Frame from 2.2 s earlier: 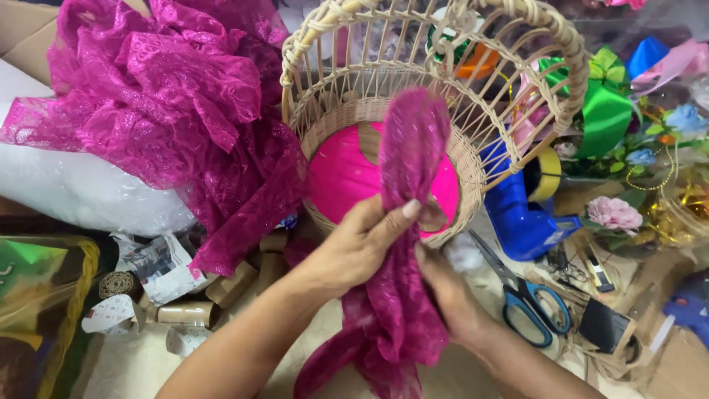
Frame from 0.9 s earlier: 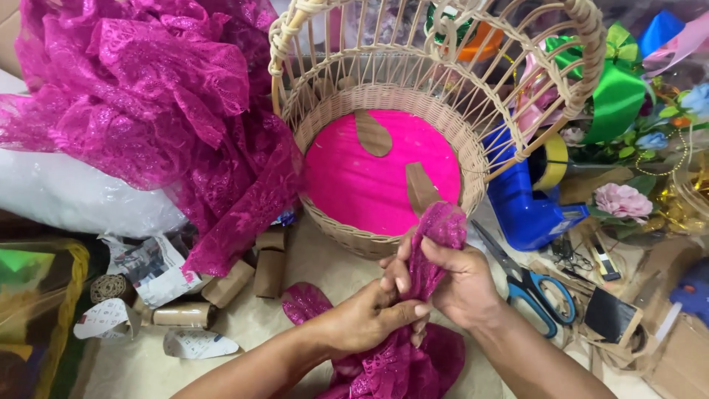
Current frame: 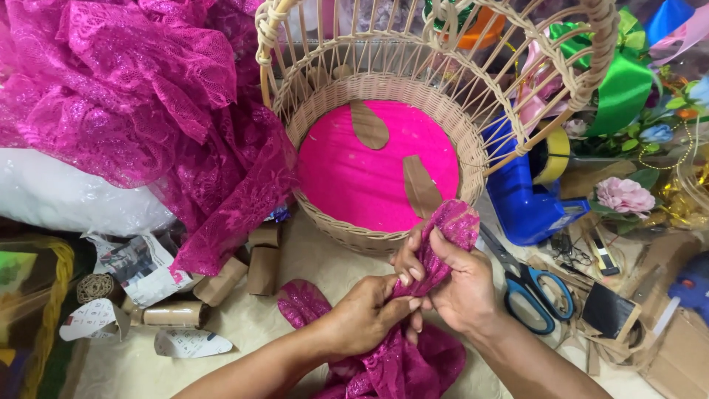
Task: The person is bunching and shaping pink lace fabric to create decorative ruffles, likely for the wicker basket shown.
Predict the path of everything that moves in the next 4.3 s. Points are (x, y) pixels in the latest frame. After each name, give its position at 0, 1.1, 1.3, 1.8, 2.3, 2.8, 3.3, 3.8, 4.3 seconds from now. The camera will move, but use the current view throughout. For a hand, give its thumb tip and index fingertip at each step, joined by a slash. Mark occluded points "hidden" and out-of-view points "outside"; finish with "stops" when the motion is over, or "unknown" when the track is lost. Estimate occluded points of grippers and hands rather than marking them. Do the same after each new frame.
pink lace piece with petal shapes: (404, 310) (401, 316) (394, 315) (395, 346) (394, 356) (408, 360) (414, 360) (420, 337) (405, 315)
left hand: (420, 299)/(423, 311) (414, 290)/(406, 311) (409, 285)/(401, 304) (412, 294)/(398, 318) (420, 318)/(410, 324) (432, 352)/(414, 347) (432, 348)/(415, 343) (421, 321)/(406, 334) (408, 298)/(400, 312)
right hand: (432, 231)/(415, 247) (448, 233)/(397, 229) (492, 199)/(436, 175) (384, 290)/(393, 279) (418, 333)/(409, 287) (429, 334)/(434, 324) (437, 332)/(438, 328) (441, 326)/(443, 285) (624, 275)/(625, 272)

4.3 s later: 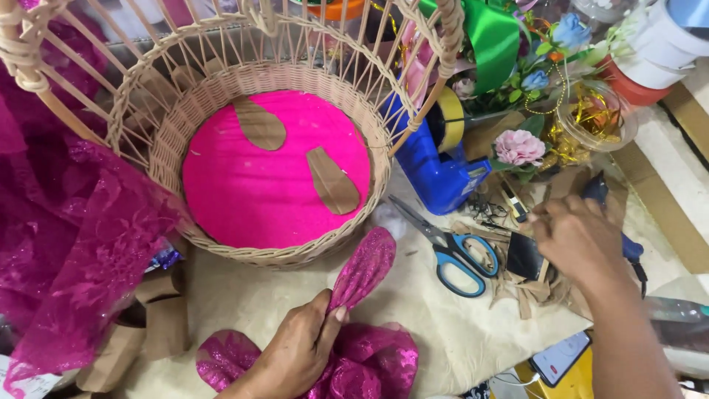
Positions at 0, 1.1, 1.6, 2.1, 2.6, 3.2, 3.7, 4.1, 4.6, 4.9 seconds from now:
pink lace piece with petal shapes: (343, 327) (344, 326) (343, 327) (339, 330) (284, 370) (245, 380) (292, 342) (299, 337) (310, 335) (319, 335)
thin pale rubber band: hidden hidden hidden (539, 201) (419, 272) (358, 301) (351, 303) (343, 304) (338, 306) (334, 307)
left hand: (343, 308)/(338, 324) (343, 308)/(338, 326) (344, 309)/(339, 325) (338, 308)/(335, 326) (282, 350)/(269, 371) (242, 382)/(210, 396) (296, 328)/(279, 344) (295, 304)/(315, 278) (309, 315)/(317, 310) (316, 315)/(311, 323)
right hand: (536, 223)/(537, 218) (526, 227)/(544, 232) (524, 223)/(530, 232) (554, 201)/(547, 200) (419, 279)/(411, 277) (375, 286)/(368, 274) (360, 284)/(360, 283) (355, 304)/(357, 300) (348, 301)/(364, 304) (342, 304)/(369, 303)

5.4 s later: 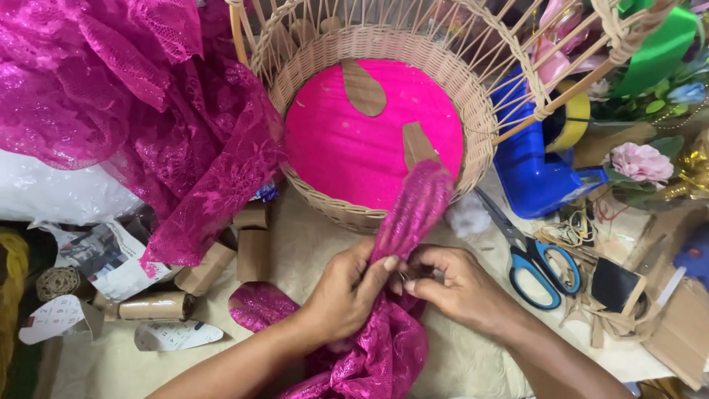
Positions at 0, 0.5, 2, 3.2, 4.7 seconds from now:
pink lace piece with petal shapes: (383, 299) (382, 298) (391, 295) (386, 287) (397, 305)
thin pale rubber band: (403, 277) (400, 280) (406, 282) (431, 248) hidden
left hand: (393, 258)/(403, 269) (390, 253)/(401, 264) (390, 269)/(389, 279) (386, 255)/(394, 266) (413, 296)/(399, 313)
right hand: (405, 286)/(396, 287) (406, 280)/(401, 284) (412, 275)/(411, 277) (465, 236)/(457, 231) (419, 282)/(403, 268)

